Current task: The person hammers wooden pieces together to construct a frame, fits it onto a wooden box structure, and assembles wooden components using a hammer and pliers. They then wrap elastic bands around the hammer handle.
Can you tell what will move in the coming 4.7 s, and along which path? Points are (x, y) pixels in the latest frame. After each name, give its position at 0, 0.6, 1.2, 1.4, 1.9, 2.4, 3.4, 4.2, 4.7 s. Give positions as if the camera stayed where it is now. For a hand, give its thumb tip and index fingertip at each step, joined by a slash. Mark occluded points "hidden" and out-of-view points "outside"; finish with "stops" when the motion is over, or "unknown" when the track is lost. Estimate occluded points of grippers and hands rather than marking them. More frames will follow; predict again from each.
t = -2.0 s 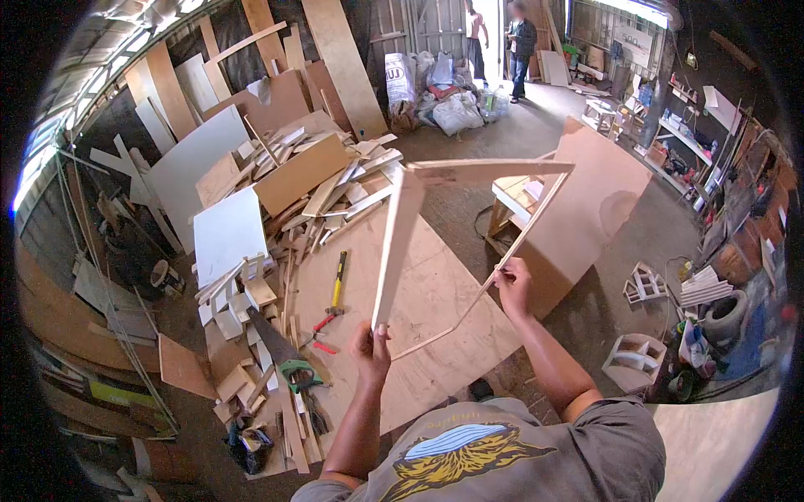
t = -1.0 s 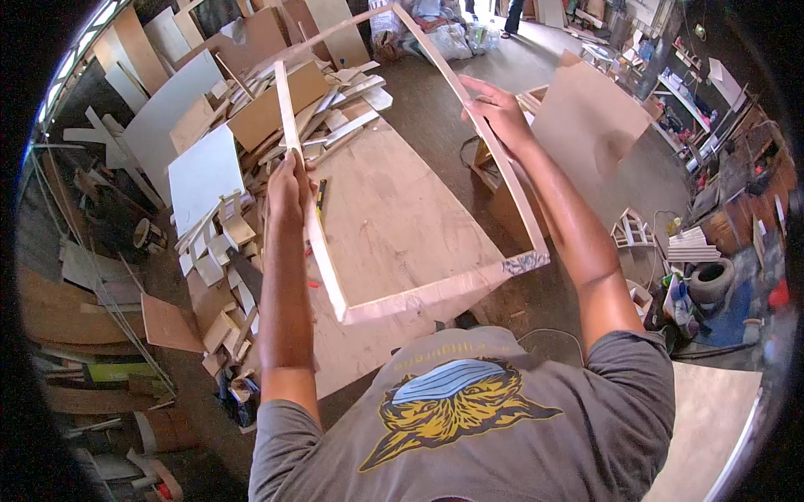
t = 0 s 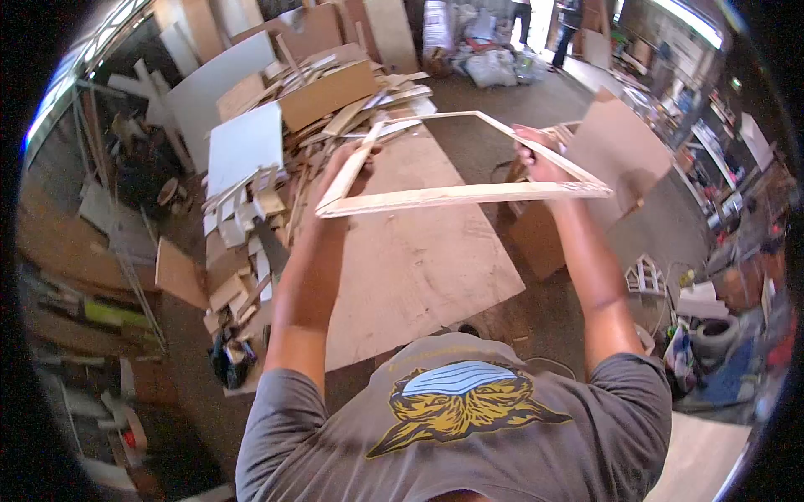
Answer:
rectangular wooden frame: (446, 163) (450, 172) (472, 177) (452, 189) (451, 158) (569, 188) (701, 242) (694, 198) (670, 164)
left hand: (363, 144)/(373, 144) (359, 139)/(374, 144) (367, 130)/(378, 141) (366, 144)/(380, 152) (374, 174)/(386, 176) (506, 193)/(511, 197) (674, 239)/(671, 235) (674, 205)/(669, 202) (657, 178)/(651, 176)
right hand: (522, 132)/(516, 130) (511, 149)/(506, 148) (512, 165)/(506, 162) (519, 158)/(514, 152) (529, 187)/(527, 183) (621, 238)/(621, 232) (714, 289)/(715, 289) (714, 230)/(717, 225) (693, 179)/(694, 172)

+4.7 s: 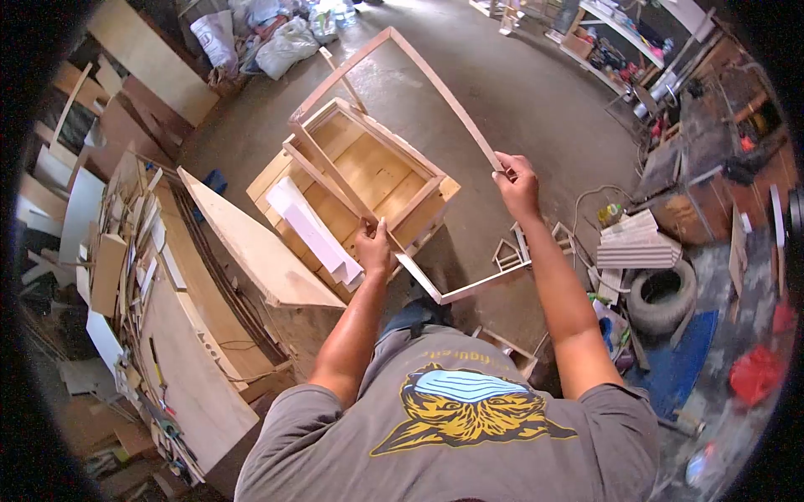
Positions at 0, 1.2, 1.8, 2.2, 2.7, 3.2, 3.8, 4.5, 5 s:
rectangular wooden frame: (415, 169) (360, 157) (357, 162) stops
left hand: (383, 221)/(375, 217) (335, 172)/(323, 177) (330, 181)/(317, 182) (333, 176)/(318, 181) (339, 186)/(334, 196) (338, 190)/(333, 199) (305, 153)/(292, 161) (295, 154)/(290, 156) (294, 153)/(290, 156)
right hand: (497, 176)/(498, 156) (401, 133)/(400, 126) (392, 138)/(390, 132) (390, 137)/(392, 130) (387, 139)/(392, 138) (386, 140)/(393, 137) (347, 110)/(352, 104) (343, 107)/(346, 106) (343, 107)/(344, 104)

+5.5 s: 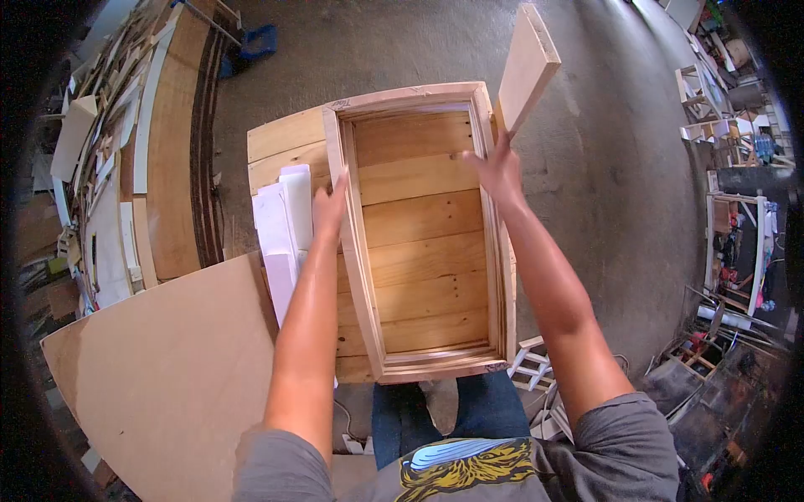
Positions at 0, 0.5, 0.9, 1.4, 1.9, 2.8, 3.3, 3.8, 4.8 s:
rectangular wooden frame: (417, 232) (421, 236) (418, 230) (399, 229) (410, 227) (90, 303) stops
left hand: (346, 173)/(331, 190) (342, 251)/(355, 249) (345, 248)/(351, 247) (343, 219)/(343, 219) (336, 227)/(346, 230) (311, 451)/(317, 421) outside/(260, 492) (199, 491)/(199, 481) (118, 410)/(123, 406)
right hand: (467, 150)/(500, 130) (492, 205)/(487, 203) (493, 193)/(499, 188) (484, 164)/(484, 161) (500, 180)/(503, 176) (329, 466)/(325, 441) outside/(257, 493) (202, 499)/(196, 486) (120, 413)/(118, 403)

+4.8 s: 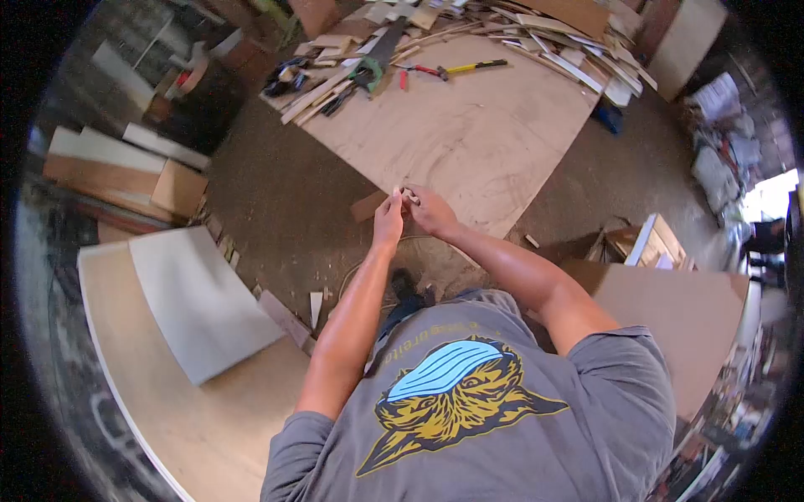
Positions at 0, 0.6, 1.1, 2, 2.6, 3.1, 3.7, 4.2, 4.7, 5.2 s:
left hand: (395, 189)/(408, 199) (419, 145)/(415, 158) (433, 131)/(428, 142) (428, 147)/(445, 134) (429, 147)/(440, 136) (427, 144)/(431, 137) (403, 111)/(408, 117) (286, 80)/(292, 87) (261, 69)/(271, 70) (268, 65)/(276, 70)
right hand: (403, 200)/(406, 187) (438, 154)/(464, 144) (446, 149)/(453, 145) (448, 146)/(455, 142) (449, 148)/(450, 147) (449, 150)/(452, 147) (416, 114)/(416, 118) (292, 78)/(293, 82) (270, 69)/(275, 68) (274, 74)/(278, 72)

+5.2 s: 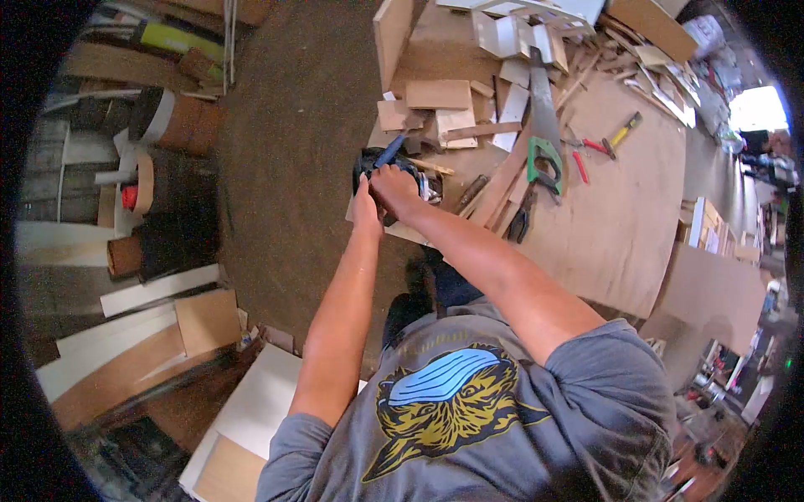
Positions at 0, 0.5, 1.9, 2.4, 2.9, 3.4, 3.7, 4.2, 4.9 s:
left hand: (362, 175)/(377, 177) (476, 213)/(483, 209) (625, 239)/(621, 242) (621, 218)/(618, 226) (440, 179)/(450, 178) (376, 174)/(384, 176) (400, 164)/(403, 168) (608, 264)/(605, 269) (648, 387)/(642, 388)
right hand: (382, 188)/(383, 180) (484, 225)/(488, 217) (626, 242)/(630, 242) (621, 226)/(625, 227) (458, 190)/(462, 184) (393, 190)/(395, 184) (418, 191)/(419, 182) (601, 283)/(607, 279) (639, 393)/(641, 391)

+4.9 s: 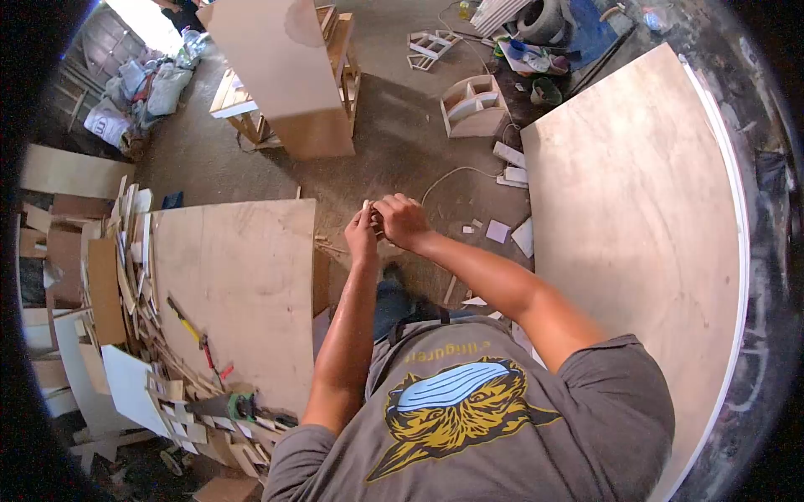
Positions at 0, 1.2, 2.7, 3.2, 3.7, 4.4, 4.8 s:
wooden box with compartments: (475, 107) (475, 107) (474, 108) (486, 76) (460, 47) (364, 86) (300, 169)
left hand: (364, 203)/(375, 205) (438, 51)/(441, 60) (466, 80)/(461, 84) (472, 49)/(460, 46) (431, 33)/(423, 33) (351, 105)/(313, 119) (317, 204)/(278, 239)
right hand: (379, 215)/(377, 209) (443, 58)/(446, 54) (479, 109)/(480, 112) (486, 68)/(490, 74) (458, 32)/(464, 35) (357, 62)/(361, 58) (284, 141)/(284, 133)

